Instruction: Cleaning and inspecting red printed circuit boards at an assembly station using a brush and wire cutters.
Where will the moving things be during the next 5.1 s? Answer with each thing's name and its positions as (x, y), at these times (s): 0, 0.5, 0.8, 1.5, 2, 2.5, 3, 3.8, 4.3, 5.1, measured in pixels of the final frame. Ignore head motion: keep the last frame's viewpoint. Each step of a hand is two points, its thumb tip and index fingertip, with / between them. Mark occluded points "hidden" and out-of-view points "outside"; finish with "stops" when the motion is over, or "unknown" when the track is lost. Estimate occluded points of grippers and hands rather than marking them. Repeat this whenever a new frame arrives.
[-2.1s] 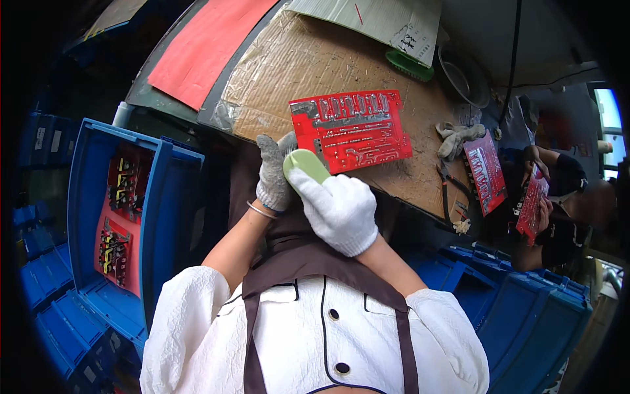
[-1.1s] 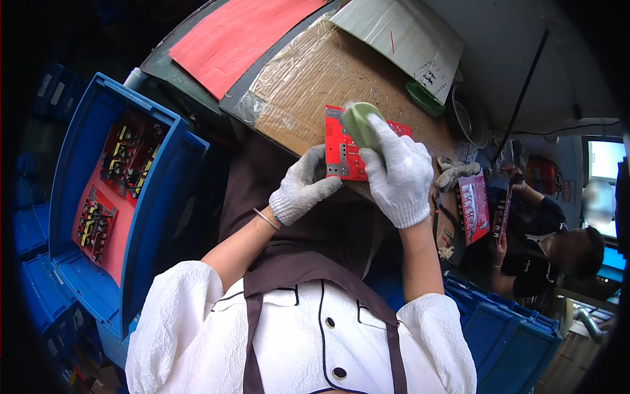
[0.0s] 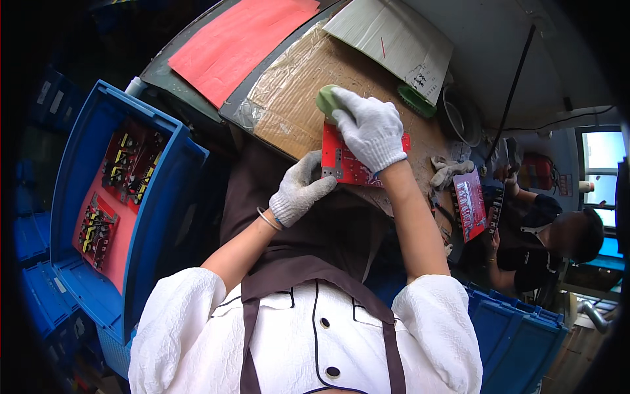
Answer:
red printed circuit board: (360, 155) (362, 157) (368, 157) (375, 161) (371, 161) (382, 164) (339, 180) (130, 219) (123, 234) (113, 262)
light green scrub brush with white bristles: (335, 105) (359, 105) (376, 112) (393, 157) (375, 124) (402, 138) (441, 192) (385, 173) (412, 212) (384, 208)
pink foam sheet: (236, 45) (236, 45) (236, 45) (236, 45) (236, 45) (236, 45) (236, 45) (236, 45) (245, 32) (144, 36)
left hand: (332, 183)/(331, 158) (327, 179)/(327, 154) (323, 175)/(328, 154) (322, 164)/(320, 145) (322, 166)/(320, 144) (321, 165)/(323, 146) (324, 161)/(329, 148) (141, 207)/(132, 220) (235, 93)/(229, 65) (99, 91)/(100, 83)
right hand: (338, 113)/(335, 94) (354, 103)/(356, 86) (373, 109)/(375, 97) (394, 163)/(400, 145) (377, 127)/(381, 109) (410, 137)/(412, 125) (444, 185)/(451, 174) (392, 173)/(395, 152) (420, 213)/(430, 196) (392, 207)/(399, 187)

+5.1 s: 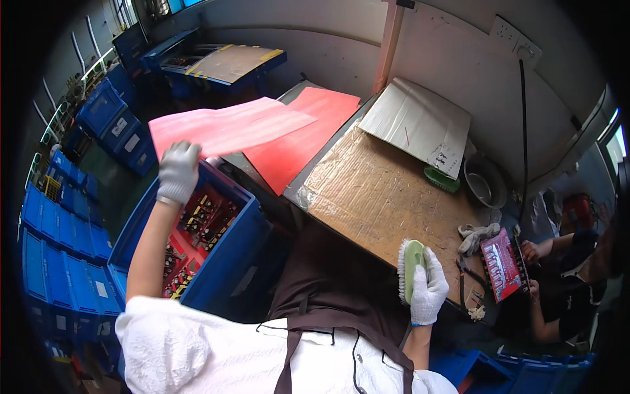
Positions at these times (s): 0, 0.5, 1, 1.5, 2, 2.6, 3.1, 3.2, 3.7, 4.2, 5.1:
light green scrub brush with white bristles: (411, 270) (385, 250) (454, 299) (484, 364) (503, 347) (485, 177) (483, 181) (478, 184) (363, 238) (394, 214) (403, 226)
pink foam sheet: (228, 128) (171, 243) (189, 245) stops
red printed circuit board: (501, 264) (501, 264) (501, 264) (496, 265) (488, 267) (392, 229) (393, 230) (391, 230) (394, 229) (382, 229) (387, 233)
left hand: (192, 157)/(194, 152) (149, 309)/(150, 298) (462, 248)/(451, 254) (494, 288)/(489, 295) (457, 239)/(451, 251) (361, 182)/(364, 194) (353, 214)/(354, 217) (350, 218)/(354, 223) (338, 218)/(361, 217) (333, 219)/(364, 220) (338, 218)/(360, 222)
right hand: (416, 268)/(423, 252) (385, 252)/(389, 232) (454, 301)/(464, 287) (490, 368)/(500, 360) (504, 355)/(519, 346) (488, 165)/(491, 158) (484, 171)/(486, 163) (484, 178)/(486, 167) (372, 243)/(374, 225) (396, 210)/(399, 195) (404, 230)/(409, 214)

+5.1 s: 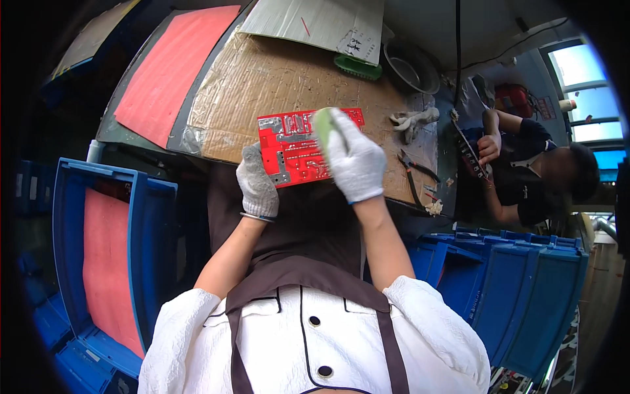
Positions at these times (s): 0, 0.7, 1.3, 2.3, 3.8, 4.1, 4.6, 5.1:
light green scrub brush with white bristles: (326, 133) (373, 166) (376, 175) (306, 133) (400, 117) (374, 104) (370, 111) (370, 111)
wire cutters with black and orange handles: (414, 172) (414, 172) (414, 172) (414, 172) (414, 172) (414, 172) (410, 177) (397, 193)
left hand: (241, 149)/(270, 143) (242, 149)/(263, 146) (240, 147)/(265, 147) (226, 149)/(276, 140) (241, 156)/(266, 146) (242, 154)/(263, 148) (243, 152)/(263, 146) (244, 150)/(265, 148)
right hand: (330, 138)/(330, 117) (376, 162)/(378, 144) (381, 174)/(388, 155) (304, 137)/(298, 119) (395, 124)/(401, 104) (381, 133)/(374, 116) (407, 209)/(421, 175) (394, 210)/(410, 186)

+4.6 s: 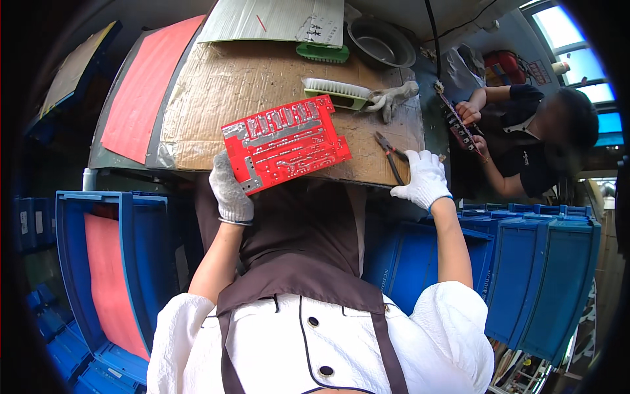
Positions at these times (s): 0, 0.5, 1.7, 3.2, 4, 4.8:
light green scrub brush with white bristles: (337, 94) (337, 94) (337, 94) (328, 125) (324, 147) (389, 46)
wire cutters with black and orange handles: (395, 156) (378, 174) (373, 165) (383, 132) stops
left hand: (213, 158)/(234, 148) (213, 155)/(236, 150) (214, 156)/(235, 151) (224, 158)/(241, 156) stops
right hand: (397, 190)/(408, 152) (378, 193)/(391, 165) (383, 181)/(384, 154) (325, 129)/(331, 106) (334, 138)/(334, 109) (383, 35)/(386, 31)

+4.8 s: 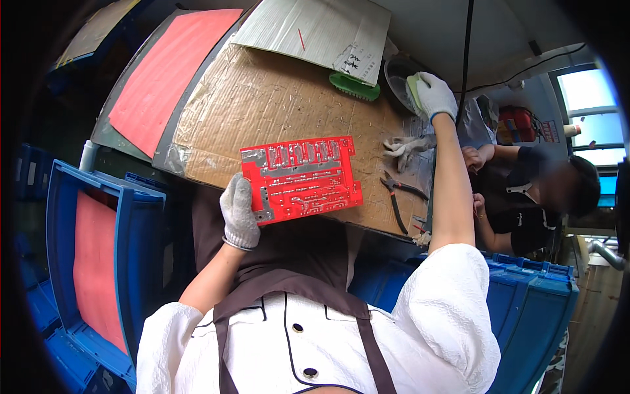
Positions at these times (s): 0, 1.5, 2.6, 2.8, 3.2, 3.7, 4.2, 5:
light green scrub brush with white bristles: (416, 95) (357, 172) (254, 195) (372, 174) (329, 142) (363, 129) (333, 132) (339, 138)
red printed circuit board: (301, 179) (296, 180) (303, 176) (303, 178) (295, 174) (69, 263) (62, 272) (89, 232)
left hand: (239, 183)/(252, 180) (236, 180)/(254, 179) (229, 187)/(256, 173) (225, 180)/(258, 167) (265, 171)/(274, 173) (52, 310)/(53, 294) (42, 286)/(46, 283) (77, 203)/(70, 192)
right hand: (414, 83)/(417, 77) (352, 178)/(358, 157) (266, 208)/(267, 180) (365, 172)/(373, 153) (327, 141)/(332, 121) (367, 127)/(375, 104) (335, 131)/(342, 106) (331, 159)/(344, 131)

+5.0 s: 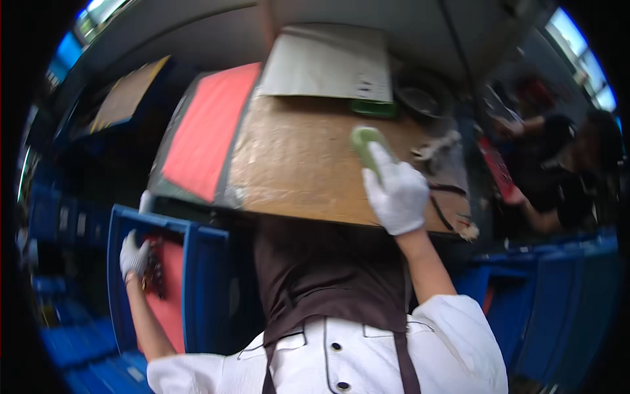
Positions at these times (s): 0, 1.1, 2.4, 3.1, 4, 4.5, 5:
light green scrub brush with white bristles: (372, 153) (396, 152) stops
red printed circuit board: hidden (460, 360) (462, 359) (493, 344) (507, 310) (485, 313) (483, 304)
left hand: (141, 241)/(134, 231) (327, 179)/(331, 172) (362, 205)/(366, 201) (370, 211)/(374, 206) (424, 213)/(430, 210) (475, 156)/(465, 148) (478, 142)/(470, 142)
right hand: (370, 172)/(374, 146) (475, 330)/(486, 330) (462, 360)/(457, 366) (497, 352)/(494, 346) (501, 320)/(512, 310) (480, 319)/(492, 321) (496, 292)/(504, 291)

